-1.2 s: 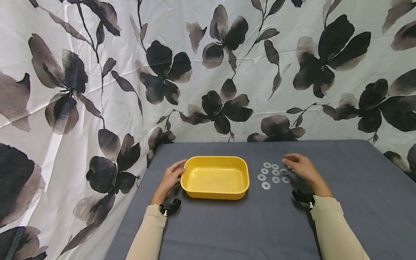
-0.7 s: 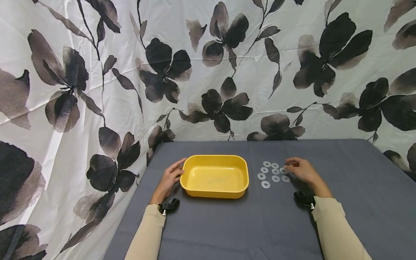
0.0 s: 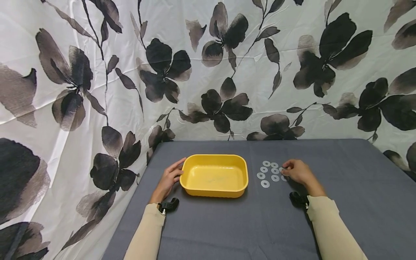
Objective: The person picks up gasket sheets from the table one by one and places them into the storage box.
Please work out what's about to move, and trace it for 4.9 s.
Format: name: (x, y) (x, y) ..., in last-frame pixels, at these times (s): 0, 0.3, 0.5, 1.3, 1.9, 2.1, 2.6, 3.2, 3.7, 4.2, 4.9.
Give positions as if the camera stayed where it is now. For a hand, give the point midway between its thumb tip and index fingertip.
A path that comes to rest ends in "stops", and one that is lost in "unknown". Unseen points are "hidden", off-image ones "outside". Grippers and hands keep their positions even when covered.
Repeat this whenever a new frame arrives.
gray metal ring gasket: (283, 170) (282, 170) (283, 170) (283, 169) (283, 164) (281, 163) (274, 160) (263, 159) (249, 161) (231, 160) (211, 166)
right hand: (288, 170) (289, 171) (289, 171) (288, 169) (286, 165) (284, 164) (278, 161) (266, 161) (252, 162) (235, 161) (214, 167)

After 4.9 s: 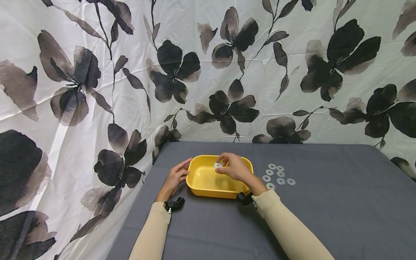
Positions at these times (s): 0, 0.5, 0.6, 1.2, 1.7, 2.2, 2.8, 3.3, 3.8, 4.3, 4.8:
gray metal ring gasket: (218, 166) (211, 168) (208, 168) (205, 167) (203, 169) (203, 170) stops
right hand: (221, 168) (213, 170) (212, 169) (208, 168) (206, 169) (205, 170) (206, 167) (214, 167) (257, 163) (270, 174) (270, 178)

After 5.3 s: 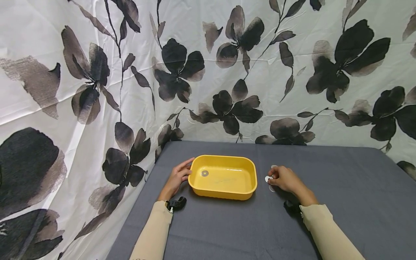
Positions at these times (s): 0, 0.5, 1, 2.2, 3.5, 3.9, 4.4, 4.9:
gray metal ring gasket: (268, 179) (269, 174) (269, 171) (265, 168) (260, 166) (255, 167) (247, 167) (238, 166)
right hand: (274, 180) (272, 176) (271, 172) (270, 170) (263, 167) (258, 168) (251, 169) (241, 167)

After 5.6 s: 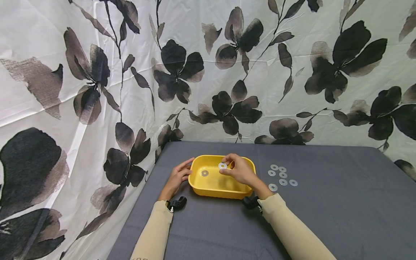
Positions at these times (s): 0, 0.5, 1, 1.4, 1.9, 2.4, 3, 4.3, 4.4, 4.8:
gray metal ring gasket: (222, 166) (217, 167) (214, 166) (212, 167) (211, 166) (211, 169) (212, 170) (214, 174) stops
right hand: (226, 168) (221, 168) (218, 167) (215, 168) (214, 166) (215, 168) (216, 169) (244, 167) (254, 166) (273, 179)

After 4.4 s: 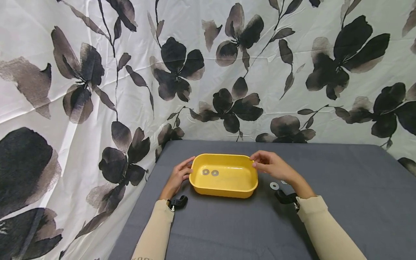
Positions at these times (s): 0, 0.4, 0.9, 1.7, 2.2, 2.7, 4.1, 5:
gray metal ring gasket: (274, 186) (274, 186) (274, 186) (274, 185) (273, 181) (271, 173) (269, 166) (265, 164)
right hand: (256, 164) (275, 177) (281, 187) (281, 187) (275, 181) (276, 175) (273, 168) (269, 166)

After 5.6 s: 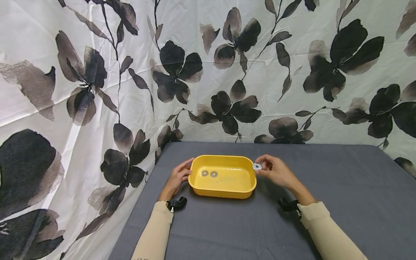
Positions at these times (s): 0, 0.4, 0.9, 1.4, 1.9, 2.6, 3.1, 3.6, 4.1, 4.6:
gray metal ring gasket: (257, 166) (250, 168) (239, 166) (229, 166) (224, 166) (219, 165) (219, 167) (221, 168) (222, 169) (223, 173)
right hand: (261, 168) (254, 169) (243, 168) (233, 167) (228, 167) stops

